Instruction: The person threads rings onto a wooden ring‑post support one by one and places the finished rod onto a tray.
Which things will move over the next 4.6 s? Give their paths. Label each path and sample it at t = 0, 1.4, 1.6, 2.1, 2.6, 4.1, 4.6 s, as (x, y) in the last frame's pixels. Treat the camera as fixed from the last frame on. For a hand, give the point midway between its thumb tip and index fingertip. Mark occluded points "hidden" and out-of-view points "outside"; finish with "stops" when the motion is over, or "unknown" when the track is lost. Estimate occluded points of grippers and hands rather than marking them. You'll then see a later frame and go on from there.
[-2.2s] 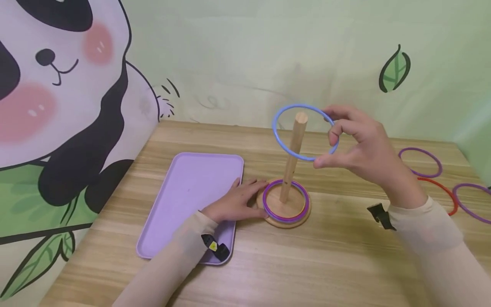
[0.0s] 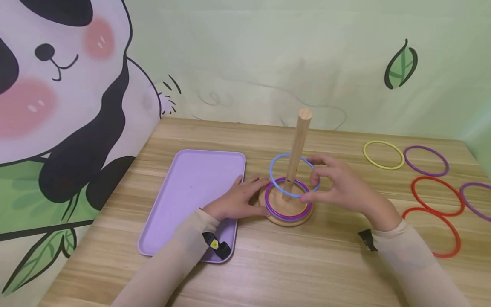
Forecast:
blue plastic ring: (295, 176) (297, 203) (290, 198) stops
yellow plastic ring: (384, 154) (384, 154) (384, 154) (384, 154) (384, 154) (351, 168) (351, 164)
right hand: (304, 192) (288, 194) (283, 188) (297, 177) (359, 158) (347, 180) (345, 175)

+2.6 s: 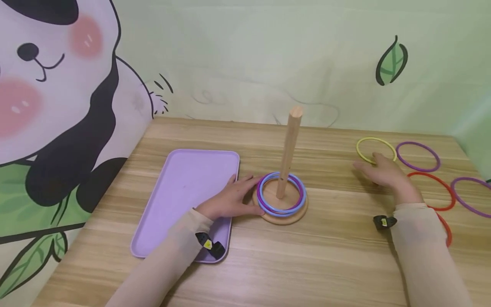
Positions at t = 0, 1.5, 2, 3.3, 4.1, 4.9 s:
yellow plastic ring: (376, 151) (343, 165) (343, 161) (348, 146) (351, 130) (366, 115)
right hand: (352, 156) (341, 177) (339, 172) (344, 158) (351, 145) (366, 133)

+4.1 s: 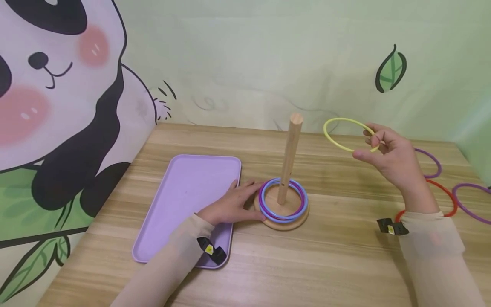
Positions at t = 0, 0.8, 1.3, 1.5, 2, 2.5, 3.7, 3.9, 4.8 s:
yellow plastic ring: (351, 136) (366, 121) (363, 106) (356, 100) (319, 110) (302, 124) (298, 155) (297, 157) (290, 178)
right hand: (352, 151) (366, 139) (367, 124) (361, 121) (328, 129) (313, 147) (298, 183) (296, 184) (292, 196)

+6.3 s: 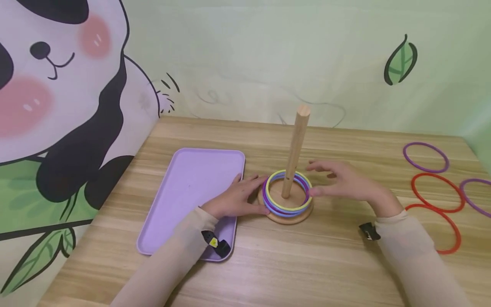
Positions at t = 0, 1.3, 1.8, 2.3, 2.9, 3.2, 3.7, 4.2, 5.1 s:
red plastic ring: (431, 229) hidden (373, 192) (368, 179) (370, 174) (373, 163) (386, 173) (373, 158) (398, 133)

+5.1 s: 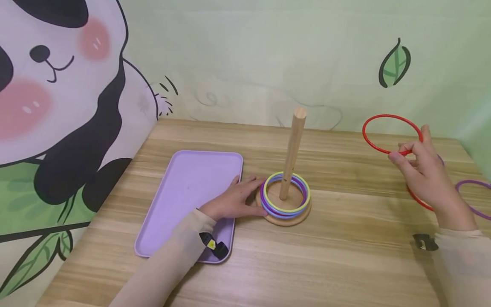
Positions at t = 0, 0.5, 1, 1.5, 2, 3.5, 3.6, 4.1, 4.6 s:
red plastic ring: (393, 135) (402, 126) (388, 126) (378, 136) (377, 134) (369, 112) (367, 109) (349, 103) (333, 103)
right hand: (382, 156) (385, 153) (372, 158) (367, 161) (365, 163) (364, 140) (364, 138) (350, 134) (336, 134)

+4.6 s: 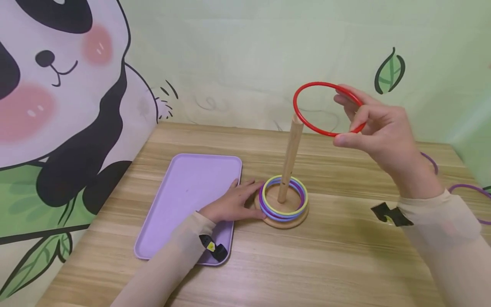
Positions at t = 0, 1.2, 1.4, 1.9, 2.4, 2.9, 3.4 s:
red plastic ring: (330, 109) (298, 162) (298, 163) (297, 166) (297, 167) (294, 173) (289, 180)
right hand: (333, 139) (301, 187) (301, 189) (299, 191) (298, 191) (292, 194) (288, 198)

